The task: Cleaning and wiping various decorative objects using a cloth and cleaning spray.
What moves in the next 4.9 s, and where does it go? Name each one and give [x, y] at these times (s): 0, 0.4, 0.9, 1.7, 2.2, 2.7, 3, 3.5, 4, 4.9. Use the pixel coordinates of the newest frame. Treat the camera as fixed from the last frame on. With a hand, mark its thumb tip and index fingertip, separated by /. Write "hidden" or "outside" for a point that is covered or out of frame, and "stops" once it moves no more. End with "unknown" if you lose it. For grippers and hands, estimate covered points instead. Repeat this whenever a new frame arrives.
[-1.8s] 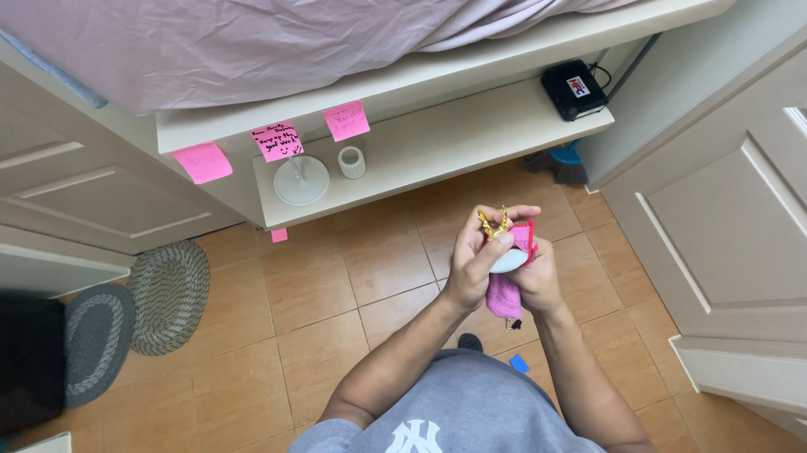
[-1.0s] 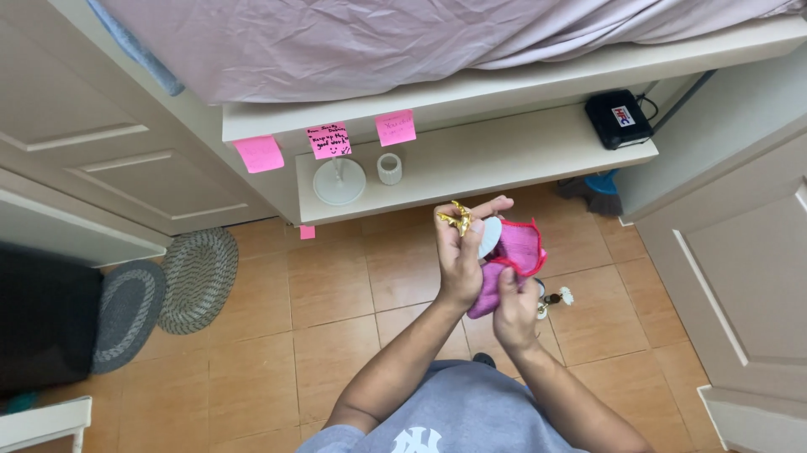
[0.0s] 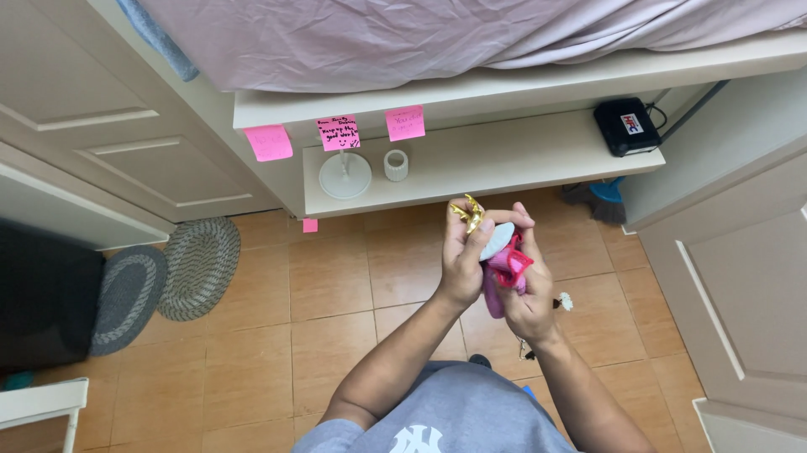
white lid with gold deer head: [489, 233] [481, 276] [485, 270] [456, 250] [445, 254] [476, 289] [504, 287] [546, 328] [484, 296] [382, 254]
pink cloth with red trim: [504, 272] [499, 249] [509, 245] [486, 252] [496, 265] [512, 272] [623, 285] [574, 308] [508, 289] [387, 239]
left hand: [486, 221]/[485, 219] [487, 240]/[502, 236] [492, 240]/[499, 236] [452, 231]/[460, 204] [450, 258]/[454, 218] [488, 284]/[481, 257] [496, 286]/[494, 262] [533, 303]/[549, 287] [474, 292]/[473, 267] [371, 236]/[402, 215]
right hand: [504, 275]/[519, 222] [503, 270]/[500, 221] [487, 246]/[495, 236] [494, 245]/[482, 222] [510, 247]/[495, 245] [513, 264]/[508, 266] [663, 272]/[628, 255] [564, 303]/[557, 299] [504, 303]/[492, 286] [386, 254]/[392, 217]

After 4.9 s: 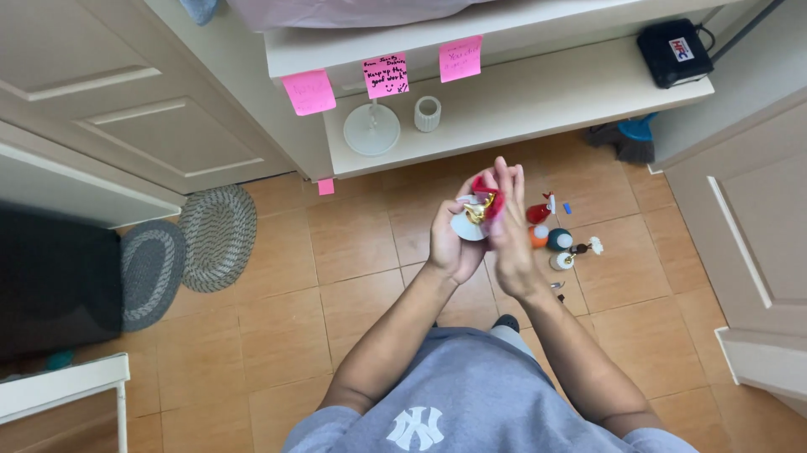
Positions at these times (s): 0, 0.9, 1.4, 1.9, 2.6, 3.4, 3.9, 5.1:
white lid with gold deer head: [472, 219] [459, 213] [488, 212] [460, 199] [464, 197] [484, 225] [478, 223] [436, 157]
pink cloth with red trim: [489, 201] [494, 235] [494, 241] [484, 218] [482, 214] [508, 211] [499, 211] [486, 283]
left hand: [459, 200]/[491, 173] [440, 177]/[480, 190] [469, 196]/[484, 179] [443, 180]/[464, 192] [461, 178]/[472, 190] [479, 199]/[492, 212] [461, 196]/[490, 195] [444, 150]/[434, 144]
right hand: [494, 219]/[488, 175] [496, 217]/[495, 199] [502, 213]/[495, 198] [475, 228]/[478, 207] [479, 222]/[482, 201] [504, 211]/[505, 202] [496, 219]/[491, 196] [488, 262]/[481, 263]

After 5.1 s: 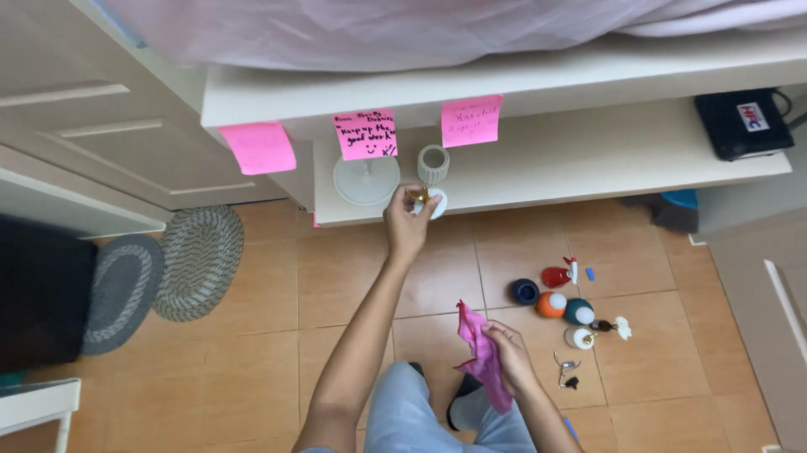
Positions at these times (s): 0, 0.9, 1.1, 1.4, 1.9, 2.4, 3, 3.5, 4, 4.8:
white lid with gold deer head: [429, 203] [433, 165] [430, 172] [427, 178] [425, 183] stops
pink cloth with red trim: [483, 355] [461, 310] [459, 305] [455, 301] [457, 302] [457, 305] [451, 297] [458, 298] [493, 311] [493, 327]
left hand: [438, 196]/[427, 188] [428, 152]/[439, 139] [438, 159]/[424, 141] [429, 166]/[423, 160] [429, 175]/[417, 156] [435, 194]/[419, 162] [436, 185]/[417, 159] [439, 229]/[425, 212] [487, 316]/[486, 302] [507, 326]/[502, 325]
right hand: [486, 328]/[478, 329] [462, 296]/[455, 297] [458, 292]/[453, 294] [456, 292]/[450, 293] [457, 292]/[451, 294] [456, 294]/[450, 295] [456, 295]/[452, 289] [469, 293]/[465, 285] [510, 308]/[497, 295] [503, 335]/[502, 329]

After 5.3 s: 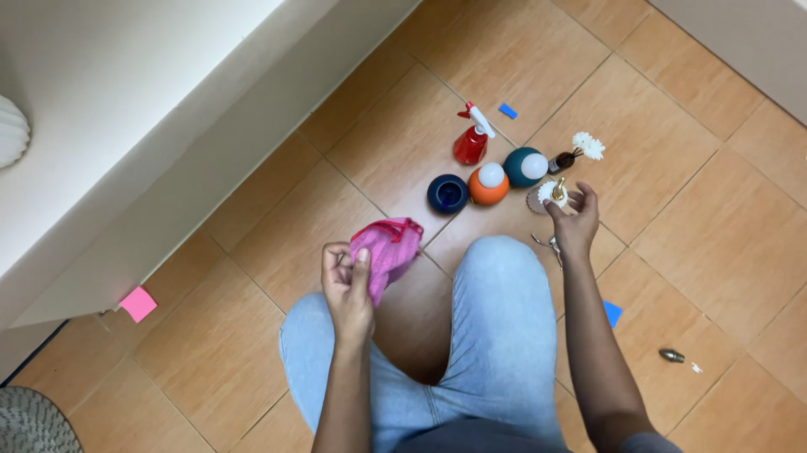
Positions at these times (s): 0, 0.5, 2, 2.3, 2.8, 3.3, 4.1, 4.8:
pink cloth with red trim: [385, 252] [373, 261] [374, 259] [336, 262] outside hidden hidden hidden
white ribbed ceramic jar: [541, 199] [533, 196] [460, 234] [443, 231] hidden hidden hidden hidden
white lid with small gold ornament: [554, 194] [544, 189] [490, 223] stops
left hand: [364, 250]/[356, 254] [352, 257]/[342, 254] [365, 263]/[361, 249] [319, 259]/[322, 253] [9, 273]/outside unknown
right hand: [546, 201]/[572, 183] [528, 199]/[552, 176] [461, 243]/[464, 219] [444, 247]/[446, 229] [261, 209]/[251, 153] unknown

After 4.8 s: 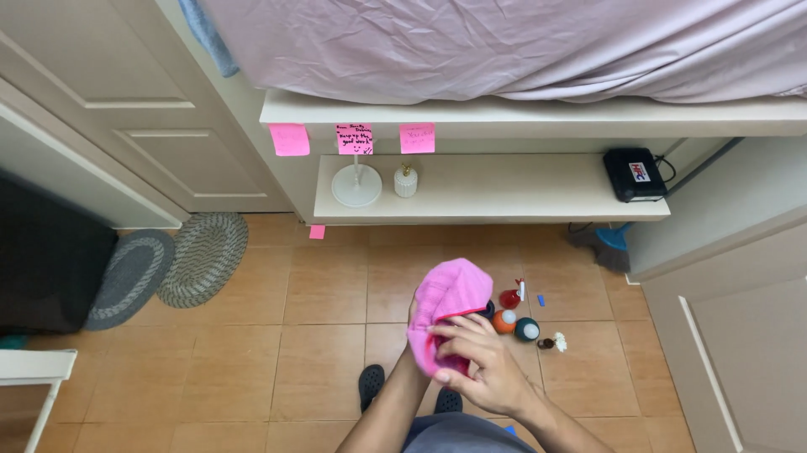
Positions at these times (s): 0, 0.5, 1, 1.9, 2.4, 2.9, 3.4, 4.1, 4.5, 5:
pink cloth with red trim: [448, 308] [456, 251] [382, 245] [391, 290] [425, 311] [417, 294] [386, 299] [368, 323] [437, 305] [460, 322]
white ribbed ceramic jar: [412, 286] [410, 265] [347, 239] [372, 240] [420, 272] [392, 272] [374, 296] [360, 260] [407, 277] [438, 313]
left hand: [427, 283]/[454, 278] [421, 258]/[419, 240] [357, 228]/[366, 231] [379, 250]/[379, 219] [428, 260]/[438, 246] [392, 245]/[405, 236] [390, 272]/[396, 232] [355, 259]/[364, 223] [415, 291]/[398, 241] [431, 289]/[435, 271]
right hand: [436, 375]/[443, 357] [420, 276]/[464, 232] [373, 289]/[363, 257] [384, 271]/[397, 240] [418, 290]/[429, 236] [407, 334]/[415, 281] [371, 332]/[370, 246] [389, 298]/[399, 271] [442, 269]/[436, 255] [445, 308]/[426, 282]

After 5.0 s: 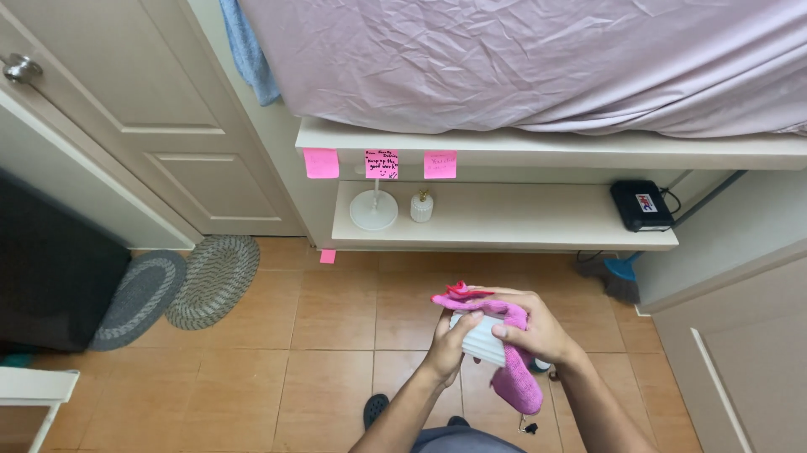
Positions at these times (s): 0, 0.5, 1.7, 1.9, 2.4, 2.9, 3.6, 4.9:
pink cloth with red trim: [507, 346] [482, 335] [428, 336] [447, 324] [493, 348] [502, 356] [467, 335] [499, 356]
white ribbed ceramic jar: [479, 337] [462, 322] [413, 306] [406, 287] [464, 316] [475, 334] [438, 309] [482, 326]
left hand: [473, 313]/[475, 296] [446, 296]/[462, 278] [401, 286]/[416, 285] [386, 269]/[403, 267] [445, 292]/[460, 292] [459, 309]/[472, 312] [436, 293]/[440, 286] [474, 296]/[489, 311]
right hand: [494, 332]/[472, 306] [493, 321]/[503, 303] [423, 310]/[430, 286] [448, 325]/[458, 293] [461, 360]/[473, 322] [497, 368]/[491, 346] [453, 336]/[440, 329] [487, 371]/[488, 328]

